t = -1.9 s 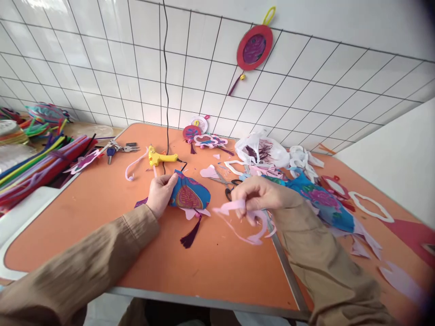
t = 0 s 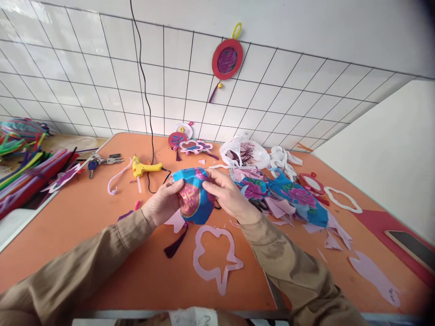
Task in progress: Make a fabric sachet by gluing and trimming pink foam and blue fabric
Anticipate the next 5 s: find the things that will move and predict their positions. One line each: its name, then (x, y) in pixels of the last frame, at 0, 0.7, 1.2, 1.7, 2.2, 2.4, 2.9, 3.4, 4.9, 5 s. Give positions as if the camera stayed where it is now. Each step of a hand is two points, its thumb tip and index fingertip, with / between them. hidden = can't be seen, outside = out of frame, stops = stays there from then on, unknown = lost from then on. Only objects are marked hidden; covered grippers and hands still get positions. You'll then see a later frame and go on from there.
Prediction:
blue patterned fabric piece: (193, 195) (193, 191) (178, 184) (181, 179) (177, 184) (176, 184) (175, 178) stops
black-handled scissors: (217, 203) (217, 203) (214, 194) (220, 171) (216, 170) (218, 170) (213, 169) (208, 178) (207, 188) (207, 188)
left hand: (186, 179)/(194, 180) (194, 189)/(194, 188) (182, 174)/(181, 173) (184, 175)/(182, 177) (181, 172)/(177, 174) (179, 170)/(176, 172) (174, 167)/(174, 164) (173, 165)/(173, 164) (177, 169)/(176, 168) (177, 170)/(176, 169)
right hand: (200, 182)/(200, 182) (201, 178)/(201, 183) (224, 189)/(216, 184) (236, 174)/(225, 168) (220, 179)/(213, 164) (218, 173)/(211, 168) (218, 172)/(205, 168) (216, 188)/(203, 182) (207, 194)/(196, 192) (207, 194)/(196, 193)

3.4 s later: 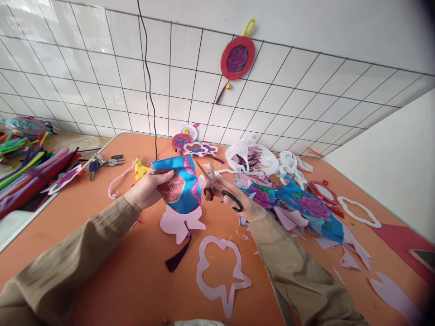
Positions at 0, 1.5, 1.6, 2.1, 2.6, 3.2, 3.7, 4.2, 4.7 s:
blue patterned fabric piece: (179, 184) (178, 186) (178, 186) (174, 187) (175, 188) (178, 192) (177, 192) (174, 192) (172, 195)
black-handled scissors: (215, 187) (213, 196) (213, 196) (212, 196) (212, 199) (212, 201) stops
left hand: (178, 171)/(177, 169) (182, 175)/(180, 174) (182, 176)/(180, 174) (179, 176)/(179, 173) (181, 177)/(180, 175) (186, 185)/(187, 185) (185, 184)/(187, 183) (181, 179)/(179, 180) (184, 189)/(187, 183)
right hand: (225, 199)/(209, 190) (214, 205)/(201, 200) (213, 204)/(201, 201) (210, 208)/(202, 203) (210, 212)/(202, 205) (214, 210)/(203, 208) (212, 212)/(203, 209) (205, 212)/(203, 209) (205, 214)/(202, 211)

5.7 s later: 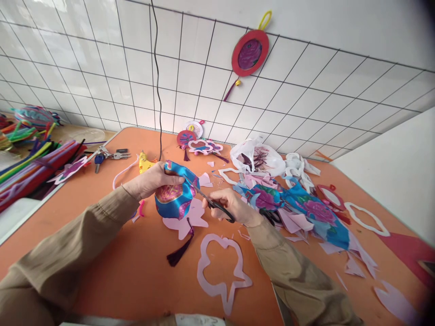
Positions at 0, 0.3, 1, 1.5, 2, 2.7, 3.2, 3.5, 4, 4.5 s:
blue patterned fabric piece: (176, 191) (174, 192) (175, 191) (177, 192) (178, 192) (180, 195) (180, 196) (178, 197) (176, 199) (177, 202)
left hand: (189, 183)/(191, 180) (187, 177)/(184, 177) (188, 179)/(186, 178) (192, 182)/(188, 184) (190, 179)/(186, 180) (194, 187)/(192, 188) (194, 188)/(195, 187) (193, 184)/(192, 184) (191, 184)/(186, 188) (194, 194)/(192, 193)

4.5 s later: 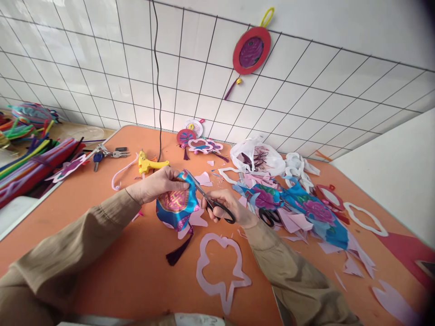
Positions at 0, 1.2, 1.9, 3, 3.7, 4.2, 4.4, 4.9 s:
blue patterned fabric piece: (177, 201) (173, 210) (169, 212) (179, 190) (194, 186) (195, 186) (201, 185) (222, 219)
black-handled scissors: (209, 199) (211, 203) (213, 206) (215, 202) (223, 223) stops
left hand: (194, 193)/(192, 192) (192, 199)/(185, 199) (187, 198)/(182, 205) (188, 166)/(180, 174) (194, 154)/(194, 164) (192, 158)/(190, 167) (200, 162)/(198, 172) (181, 178)/(199, 189)
right hand: (213, 211)/(204, 210) (213, 216)/(207, 214) (212, 222)/(210, 218) (214, 210)/(219, 205) (208, 211)/(201, 209) (253, 185)/(251, 190) (221, 193)/(214, 168) (212, 208)/(210, 196)

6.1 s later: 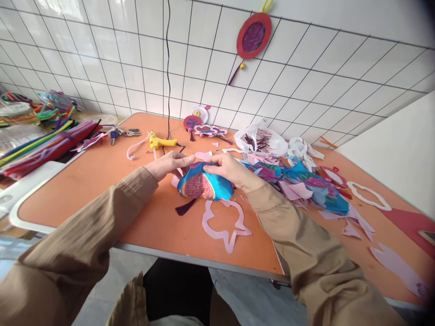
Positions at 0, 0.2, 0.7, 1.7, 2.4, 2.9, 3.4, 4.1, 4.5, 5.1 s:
blue patterned fabric piece: (205, 183) (205, 182) (201, 179) (200, 176) (197, 173) (197, 174) (197, 171) (193, 178) stops
black-handled scissors: (226, 183) (226, 183) (226, 183) (226, 183) (226, 183) (226, 183) (223, 181) (222, 179) (220, 173) (219, 174)
left hand: (200, 159)/(190, 172) (200, 170)/(193, 173) (196, 172)/(190, 172) (194, 159)/(195, 155) (196, 157)/(192, 156) (200, 159)/(195, 160) (199, 158)/(194, 162) (201, 163)/(196, 167) (206, 173)/(204, 170) (200, 164)/(196, 161)
right hand: (200, 168)/(204, 173) (201, 168)/(208, 174) (204, 167)/(203, 167) (203, 161)/(201, 158) (203, 161)/(199, 159) (202, 160)/(205, 166) (227, 188)/(221, 184) (220, 184)/(214, 174) (228, 185)/(210, 174) (226, 184)/(210, 178)

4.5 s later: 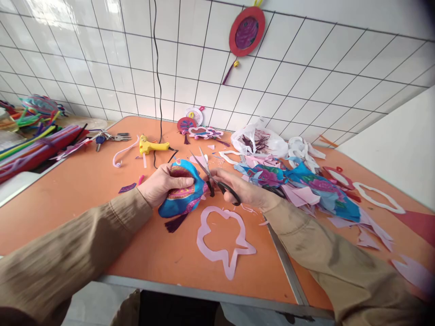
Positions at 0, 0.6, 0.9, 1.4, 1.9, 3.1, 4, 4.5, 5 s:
left hand: (198, 182)/(196, 179) (192, 171)/(187, 168) (191, 170)/(184, 167) (193, 172)/(188, 160) (193, 174)/(189, 162) (196, 179)/(191, 172) (196, 175)/(187, 176) (196, 173)/(188, 176) (191, 171)/(182, 178)
right hand: (224, 197)/(204, 182) (221, 195)/(204, 187) (221, 192)/(205, 187) (223, 193)/(209, 188) (225, 193)/(208, 191) (212, 197)/(204, 195) (215, 195)/(206, 193) stops

